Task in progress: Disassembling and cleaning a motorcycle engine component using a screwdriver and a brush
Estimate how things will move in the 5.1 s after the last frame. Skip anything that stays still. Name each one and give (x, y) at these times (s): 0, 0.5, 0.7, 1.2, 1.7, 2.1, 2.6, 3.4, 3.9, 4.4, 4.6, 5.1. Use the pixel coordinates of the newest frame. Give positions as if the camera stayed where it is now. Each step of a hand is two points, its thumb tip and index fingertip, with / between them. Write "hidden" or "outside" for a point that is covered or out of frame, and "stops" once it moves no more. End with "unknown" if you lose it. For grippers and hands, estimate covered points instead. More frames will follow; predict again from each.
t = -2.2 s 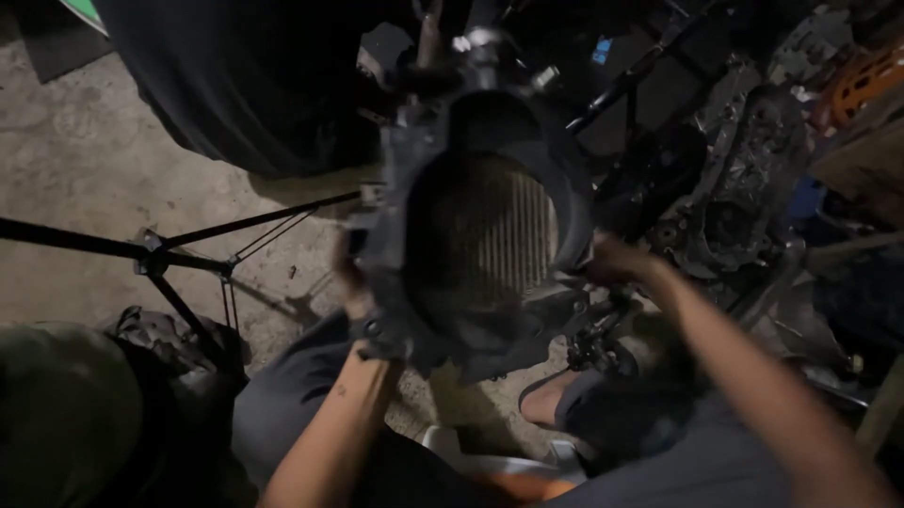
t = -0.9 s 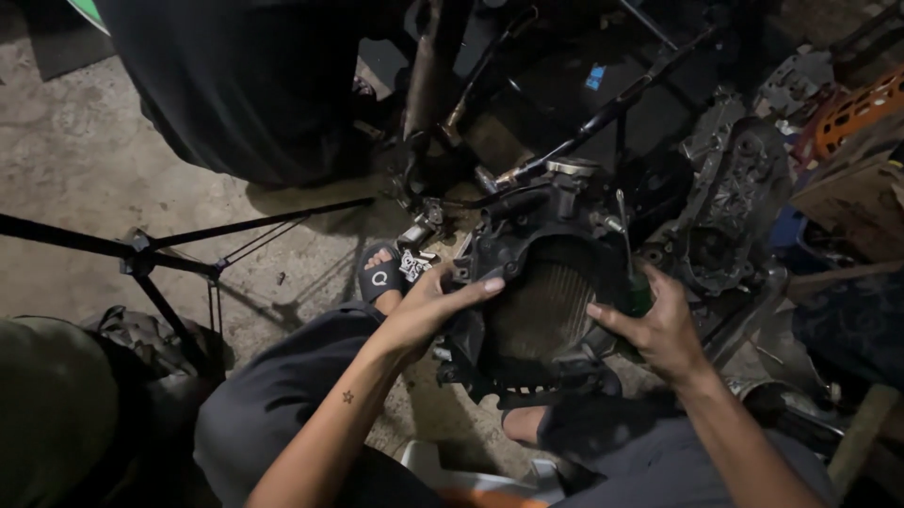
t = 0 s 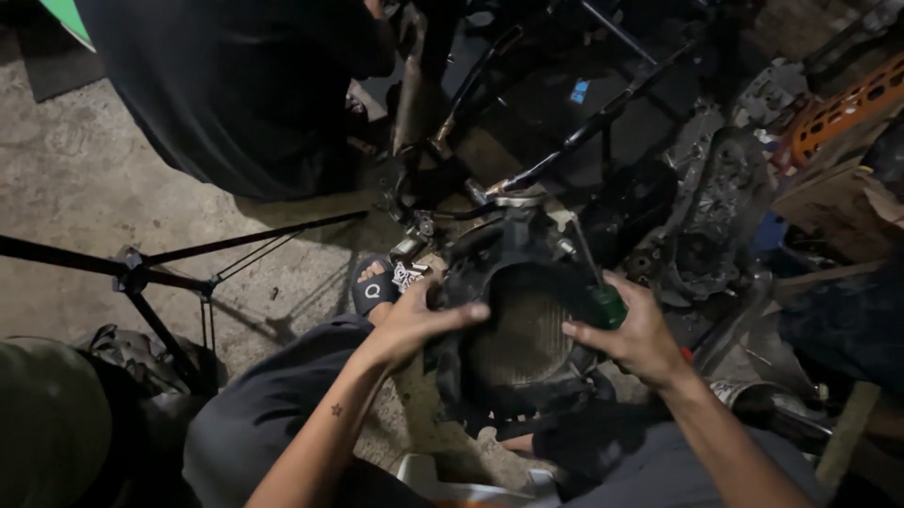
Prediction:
black motorcycle radiator with shroud: (516, 317) (474, 275) (442, 256) (436, 244) (438, 242) (429, 240) (444, 242) (439, 247) (438, 245) (445, 234) (442, 240) (437, 229)
green-handled screwdriver: (602, 289) (637, 260) (600, 292) (534, 331) (533, 327) (532, 327) (536, 334) (523, 336) (526, 334) stops
left hand: (499, 311)/(483, 294) (475, 279)/(444, 263) (433, 263)/(416, 247) (444, 271)/(411, 242) (446, 280)/(392, 252) (436, 282)/(394, 235) (452, 291)/(406, 242) (455, 304)/(404, 267) (449, 284)/(411, 256) (462, 285)/(417, 268) (456, 293)/(410, 271) (450, 285)/(402, 261)
right hand: (561, 325)/(572, 290) (602, 292)/(627, 245) (587, 313)/(595, 265) (541, 357)/(542, 312) (536, 354)/(539, 312) (532, 345)/(537, 313) (555, 342)/(523, 322) (537, 341)/(514, 319) (532, 351)/(529, 302) (553, 332)/(526, 316) (540, 349)/(525, 321) (551, 314)/(530, 338)

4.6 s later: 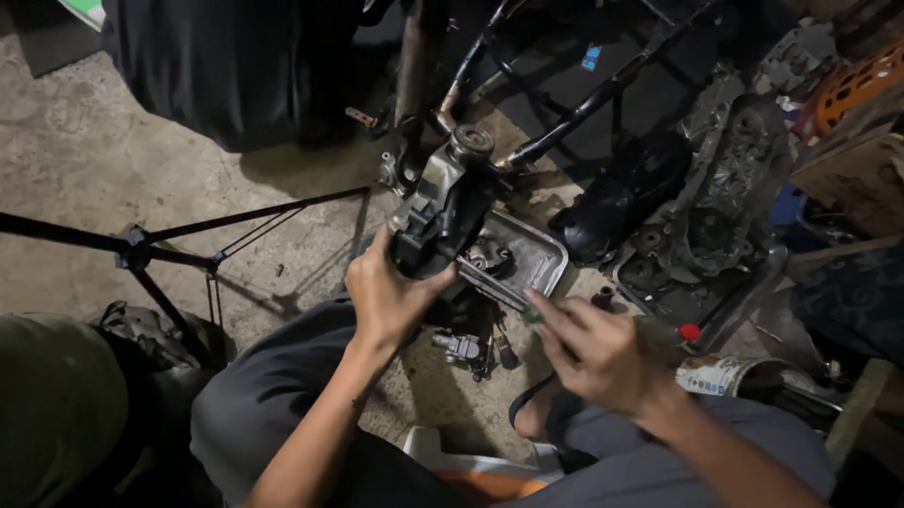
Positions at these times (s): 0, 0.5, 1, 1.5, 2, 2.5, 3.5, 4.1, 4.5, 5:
left hand: (457, 269)/(410, 247) (451, 261)/(401, 237) (452, 261)/(405, 234) (453, 261)/(407, 246) (453, 261)/(406, 241) (449, 254)/(401, 225) (449, 257)/(405, 241) (448, 261)/(404, 229) (444, 260)/(394, 225) (446, 260)/(401, 243)
right hand: (543, 327)/(528, 299) (554, 291)/(533, 315) (557, 316)/(553, 283) (544, 323)/(542, 288) (574, 293)/(542, 308) (565, 311)/(547, 279) (559, 311)/(550, 287) (560, 305)/(527, 315) (547, 333)/(556, 276) (548, 325)/(543, 296)

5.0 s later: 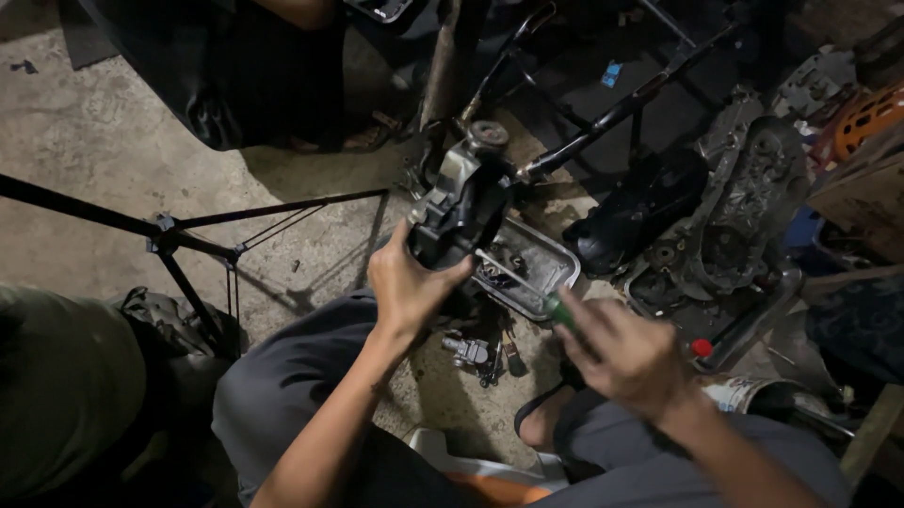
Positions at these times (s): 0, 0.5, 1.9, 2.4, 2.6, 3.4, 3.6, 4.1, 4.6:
black motorcycle radiator with shroud: (460, 207) (460, 205) (459, 205) (460, 208) (461, 213) (465, 233) (467, 246) (471, 253) (471, 252)
green-handled screwdriver: (555, 305) (557, 311) (555, 309) (561, 307) (560, 316) (573, 289) (570, 291) (575, 282) (574, 280)
left hand: (470, 257)/(427, 238) (469, 258)/(427, 238) (462, 260)/(422, 240) (472, 259)/(427, 238) (474, 268)/(428, 235) (478, 268)/(436, 255) (481, 269)/(438, 257) (482, 265)/(434, 252) (487, 263)/(429, 246)
right hand: (567, 325)/(563, 297) (589, 299)/(568, 315) (576, 299)/(557, 319) (598, 286)/(563, 293) (582, 312)/(557, 320) (579, 312)/(600, 281) (591, 306)/(602, 277) (604, 292)/(607, 265) (587, 306)/(618, 244)

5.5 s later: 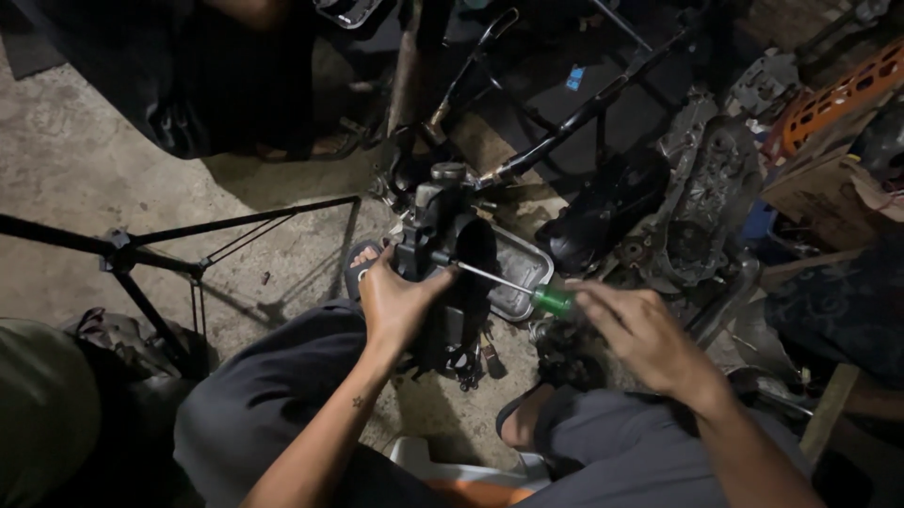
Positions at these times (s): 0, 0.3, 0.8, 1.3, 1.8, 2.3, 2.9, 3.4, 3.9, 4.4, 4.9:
black motorcycle radiator with shroud: (445, 258) (451, 258) (457, 259) (494, 274) (501, 283) (487, 284) (385, 236) (401, 241) (431, 250) (445, 233) (449, 233)
green-handled screwdriver: (548, 299) (555, 302) (573, 304) (552, 312) (554, 312) (563, 306) (547, 262) (575, 238) (640, 179) (698, 239) (664, 258)
left hand: (456, 273)/(417, 262) (467, 271)/(427, 262) (473, 276)/(431, 256) (515, 318)/(471, 280) (514, 318)/(472, 279) (499, 304)/(459, 278) (365, 228)/(351, 240) (344, 236)/(343, 233) (374, 240)/(363, 253) (391, 236)/(391, 236) (399, 238)/(401, 239)
right hand: (573, 315)/(568, 288) (560, 336)/(561, 284) (550, 328)/(552, 297) (514, 309)/(520, 303) (525, 306)/(529, 291) (523, 298)/(525, 286) (540, 284)/(553, 275) (528, 246)/(541, 233) (639, 210)/(660, 172) (757, 286)/(838, 250) (723, 288)/(777, 256)

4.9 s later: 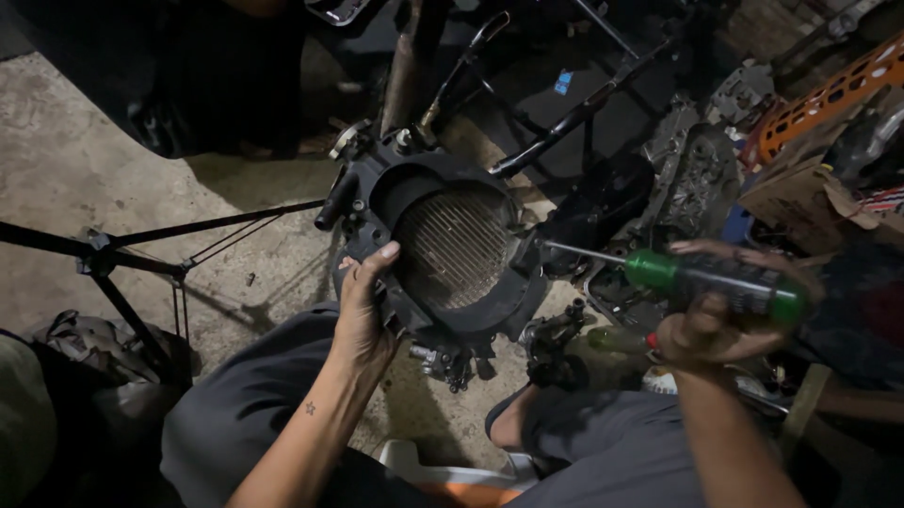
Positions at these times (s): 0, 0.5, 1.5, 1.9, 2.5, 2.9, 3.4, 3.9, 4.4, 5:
black motorcycle radiator with shroud: (441, 243) (440, 239) (400, 214) (391, 229) (383, 223) (462, 265) (470, 239) (482, 234) (484, 229) (412, 222)
green-handled screwdriver: (653, 270) (648, 262) (577, 261) (564, 282) (590, 268) (575, 259) (562, 237) (565, 241) (568, 246) (584, 257)
left hand: (390, 247)/(392, 248) (393, 244)/(396, 237) (403, 261)/(374, 247) (377, 315)/(309, 265) (356, 261)/(308, 238) (425, 263)/(414, 248) (388, 261)/(392, 238) (437, 278)/(418, 248) (501, 273)/(457, 239) (416, 253)/(352, 202)
right hand: (710, 300)/(760, 269) (703, 286)/(751, 261) (613, 254)/(605, 240) (578, 275)/(562, 265) (571, 294)/(570, 265) (547, 286)/(549, 268) (551, 274)/(530, 277) (524, 274)/(520, 264) (536, 268)/(541, 276) (568, 281)/(586, 242)

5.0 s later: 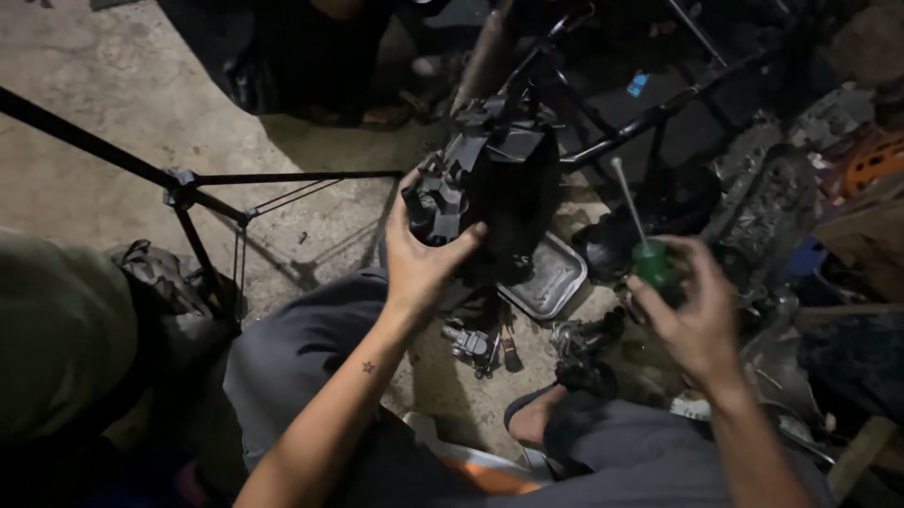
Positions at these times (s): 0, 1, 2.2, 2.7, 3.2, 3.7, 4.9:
black motorcycle radiator with shroud: (483, 195) (479, 220) (472, 240) (473, 244) (477, 229) stops
green-handled screwdriver: (650, 257) (588, 282) (575, 293) (581, 297) (575, 305) (591, 300) (582, 309)
left hand: (483, 225)/(428, 168) (483, 260)/(454, 189) (482, 278)/(461, 197) (480, 278)/(456, 205) (484, 276)/(461, 189) stops
right hand: (628, 279)/(654, 242) (593, 304)/(603, 265) (583, 303)/(581, 285) (580, 311)/(582, 266) (585, 301)/(562, 305) (623, 291)/(588, 289) (599, 313)/(567, 297)

